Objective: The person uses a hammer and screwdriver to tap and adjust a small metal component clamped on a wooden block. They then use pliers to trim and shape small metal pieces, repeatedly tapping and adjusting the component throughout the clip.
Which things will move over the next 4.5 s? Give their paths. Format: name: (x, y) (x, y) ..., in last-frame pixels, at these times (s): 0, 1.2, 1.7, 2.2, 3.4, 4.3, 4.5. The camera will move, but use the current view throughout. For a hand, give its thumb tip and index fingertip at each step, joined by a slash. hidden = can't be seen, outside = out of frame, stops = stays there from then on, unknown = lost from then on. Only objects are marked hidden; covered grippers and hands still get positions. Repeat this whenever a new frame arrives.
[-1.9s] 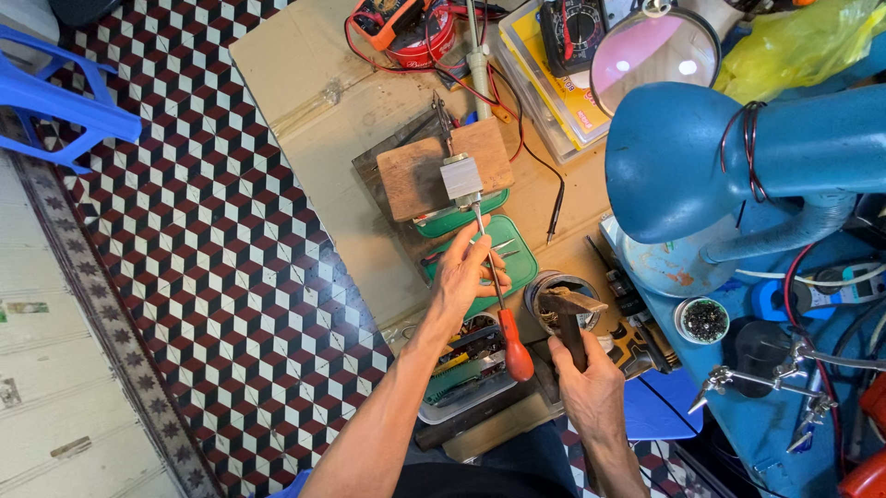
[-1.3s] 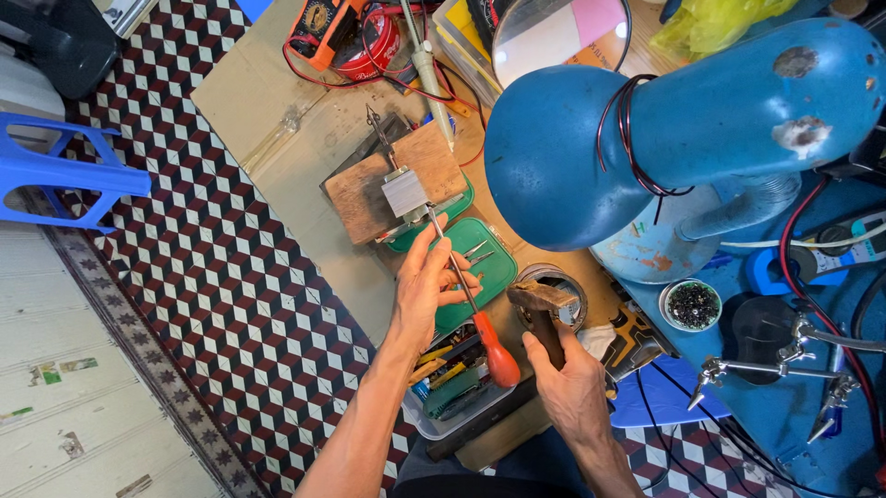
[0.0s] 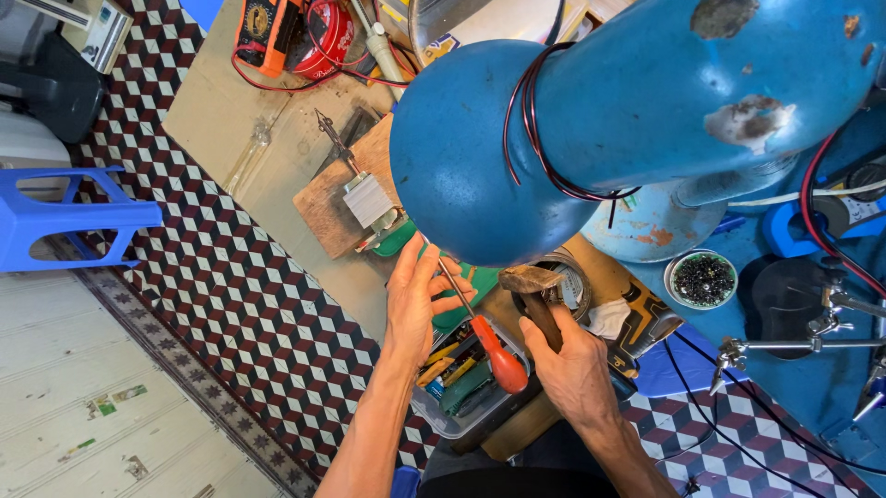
red-handled flat screwdriver: (475, 320) hidden (321, 290) (320, 291) (404, 390) (464, 317) (465, 315)
wooden-handled hammer: (547, 325) (566, 309) (568, 311) (566, 311) (566, 317) (521, 341) (537, 335)
small metal transformer with soldering tip: (367, 201) (359, 183) (365, 212) (368, 215) (373, 202) stops
left hand: (432, 247)/(436, 226) (388, 181)/(340, 196) (352, 215)/(335, 208) (352, 215)/(347, 208) (390, 298)/(396, 316) (411, 233)/(425, 211) (407, 235)/(422, 214)
right hand: (526, 324)/(538, 331) (554, 315)/(573, 286) (554, 317)/(573, 286) (553, 319)/(570, 289) (551, 321)/(566, 296) (485, 345)/(498, 339) (508, 334)/(518, 320)

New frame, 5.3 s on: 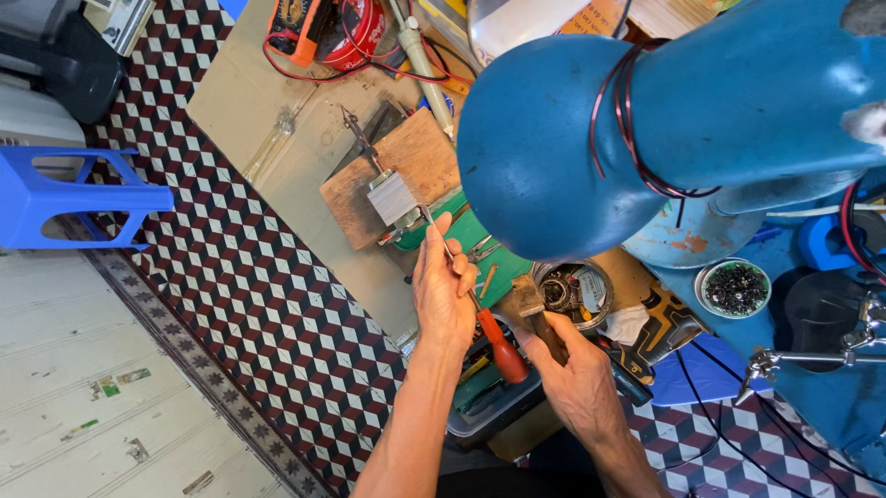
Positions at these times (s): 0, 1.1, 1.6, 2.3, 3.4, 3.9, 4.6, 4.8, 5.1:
red-handled flat screwdriver: (482, 313) (479, 314) (487, 319) (487, 317) (497, 347) (490, 344) hidden hidden hidden
wooden-handled hammer: (548, 338) (539, 326) (513, 293) (510, 292) (450, 230) (467, 243) (455, 255) stops
left hand: (426, 230)/(447, 216) (434, 230)/(445, 207) (440, 233)/(444, 207) (435, 234)/(442, 209) (439, 237)/(449, 226) stops
right hand: (525, 338)/(531, 320) (515, 324)/(525, 310) (491, 293)/(501, 273) (489, 293)/(497, 275) (439, 237)/(452, 209) (454, 251)/(467, 221) (449, 261)/(446, 224) stops

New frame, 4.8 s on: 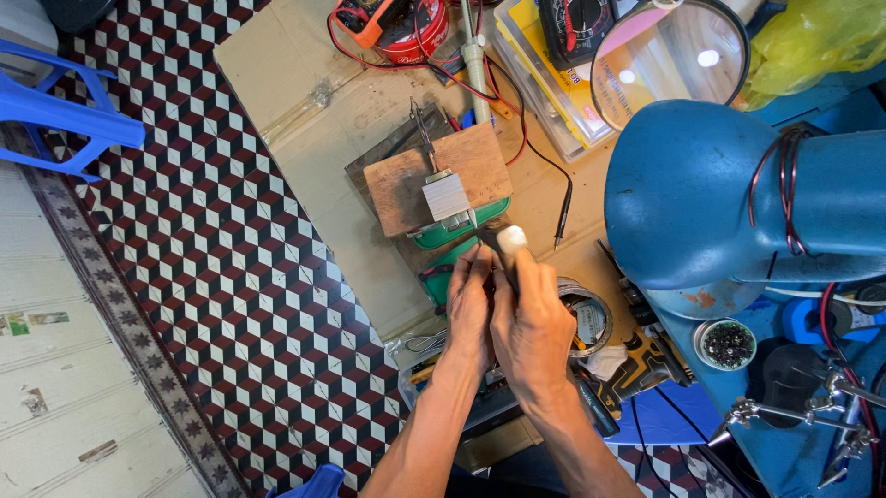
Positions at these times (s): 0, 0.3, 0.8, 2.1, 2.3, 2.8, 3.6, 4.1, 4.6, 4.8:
red-handled flat screwdriver: hidden hidden (498, 344) (483, 400) (482, 401) (484, 401) (492, 411) (492, 421) (489, 426) (504, 398)
wooden-handled hammer: (512, 277) (510, 273) (546, 304) (536, 382) (538, 382) (530, 384) (498, 348) (485, 338) (525, 351) (545, 344)
left hand: (478, 254)/(487, 248) (480, 255)/(487, 250) (482, 265)/(495, 264) (461, 305)/(476, 304) (461, 305)/(476, 303) (464, 304)/(476, 301) (468, 306)/(480, 304) (466, 308)/(480, 304) (477, 306)/(489, 307) (489, 297)/(502, 298)
right hand: (501, 276)/(513, 250) (502, 279)/(511, 248) (534, 300)/(546, 278) (517, 382)/(525, 361) (518, 382)/(524, 358) (510, 384)/(518, 358) (482, 355)/(488, 325) (474, 346)/(483, 316) (509, 354)/(521, 326) (527, 346)/(539, 316)

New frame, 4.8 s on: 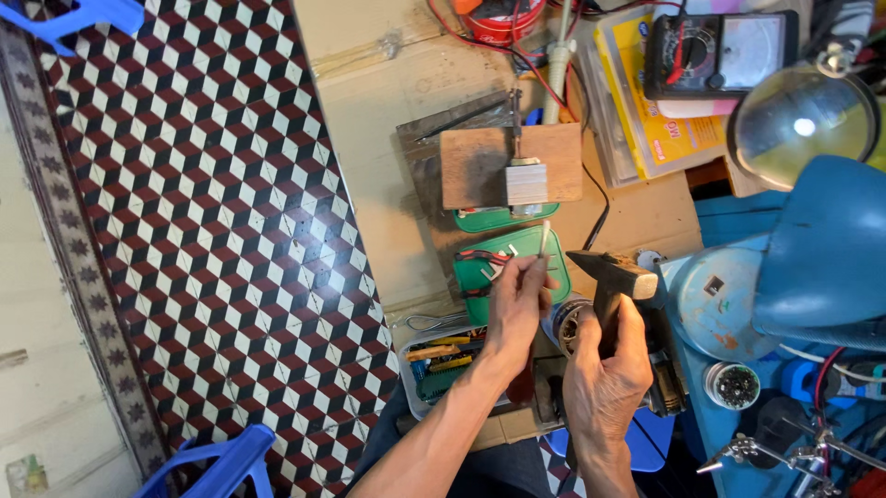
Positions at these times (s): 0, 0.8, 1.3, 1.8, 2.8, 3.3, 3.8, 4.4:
red-handled flat screwdriver: (527, 360) (529, 282) (528, 215) (519, 252) (501, 328) (509, 336) (462, 363) (452, 356)
wooden-handled hammer: (608, 315) (646, 287) (629, 250) (620, 256) (616, 310) (584, 323) (585, 352) (562, 308)
left hand: (543, 262)/(550, 268) (541, 230)/(549, 227) (536, 233)/(541, 235) (532, 236)/(537, 230) (511, 245)/(518, 248) (513, 255)/(522, 256) (448, 307)/(451, 314) (439, 317)/(439, 301)
right hand: (589, 312)/(607, 289) (587, 289)/(608, 269) (575, 260)/(594, 232) (567, 266)/(591, 233) (576, 303)/(596, 282) (561, 316)/(579, 292) (572, 351)/(599, 331) (551, 306)/(585, 298)

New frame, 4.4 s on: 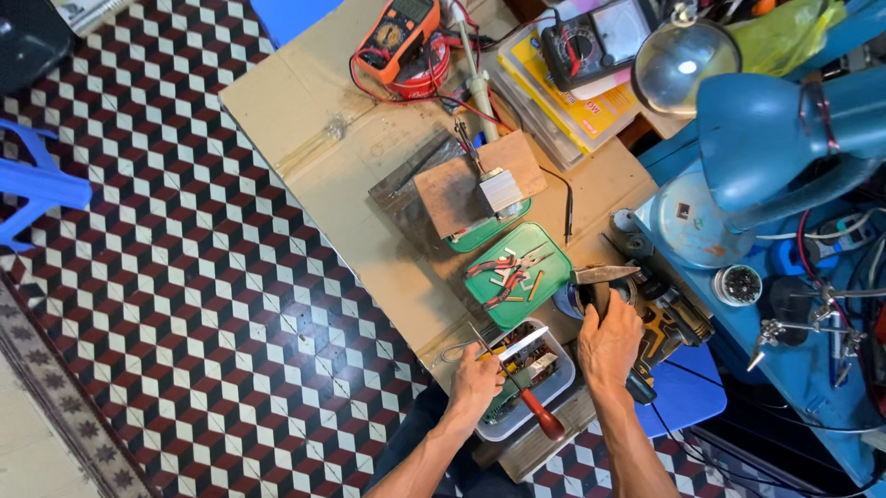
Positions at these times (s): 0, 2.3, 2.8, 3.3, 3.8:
red-handled flat screwdriver: (519, 389) (528, 362) stops
wooden-handled hammer: (602, 304) (643, 321) stops
small metal transformer with soldering tip: (500, 190) (513, 150) (512, 191) (514, 186) (526, 183)
left hand: (497, 359)/(487, 345) (509, 142)/(504, 157) (518, 174)/(521, 182) (519, 168)/(515, 166) (536, 163)/(528, 166)
right hand: (587, 307)/(610, 288) (532, 168)/(533, 182) (529, 198)/(522, 185) (518, 199)/(518, 188) (536, 188)/(532, 184)

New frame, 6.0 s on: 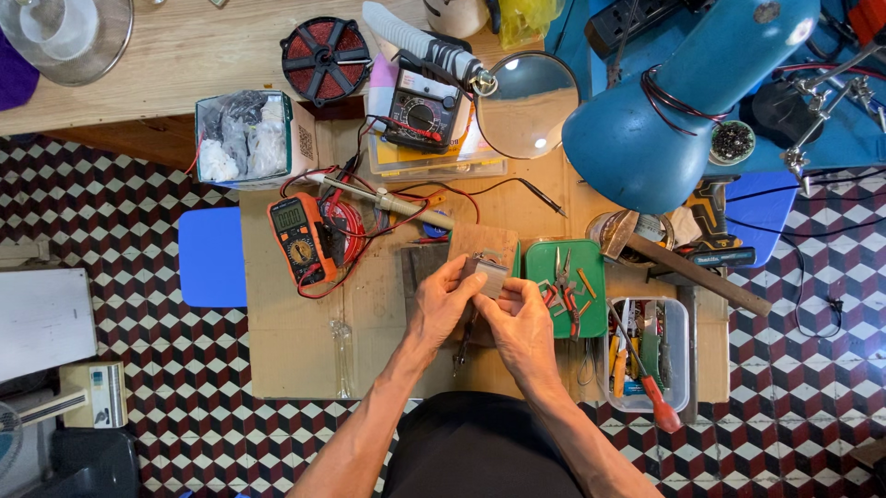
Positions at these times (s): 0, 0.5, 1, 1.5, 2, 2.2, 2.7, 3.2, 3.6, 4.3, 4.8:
red and black needle-nose pliers: (562, 288) (562, 288) (563, 291) (556, 283) (537, 318) (503, 327) (498, 326) (505, 330) (521, 346) (540, 344) (545, 339)
left hand: (484, 277)/(474, 258) (491, 296)/(470, 255) (484, 303)/(470, 255) (491, 295)/(473, 260) (484, 299)/(474, 264) (483, 300)/(473, 265) (482, 302)/(472, 269) (476, 302)/(465, 271) (481, 296)/(472, 254) (462, 224)/(458, 221) (465, 226)/(459, 220)
right hand: (479, 297)/(501, 284) (490, 314)/(492, 286) (569, 324)/(582, 317) (547, 290)/(572, 285) (533, 336)/(519, 336) (503, 346)/(492, 350) (500, 337)/(483, 348) (512, 339)/(500, 361) (521, 355)/(507, 366) (523, 346)/(523, 370) (524, 342)/(526, 368)

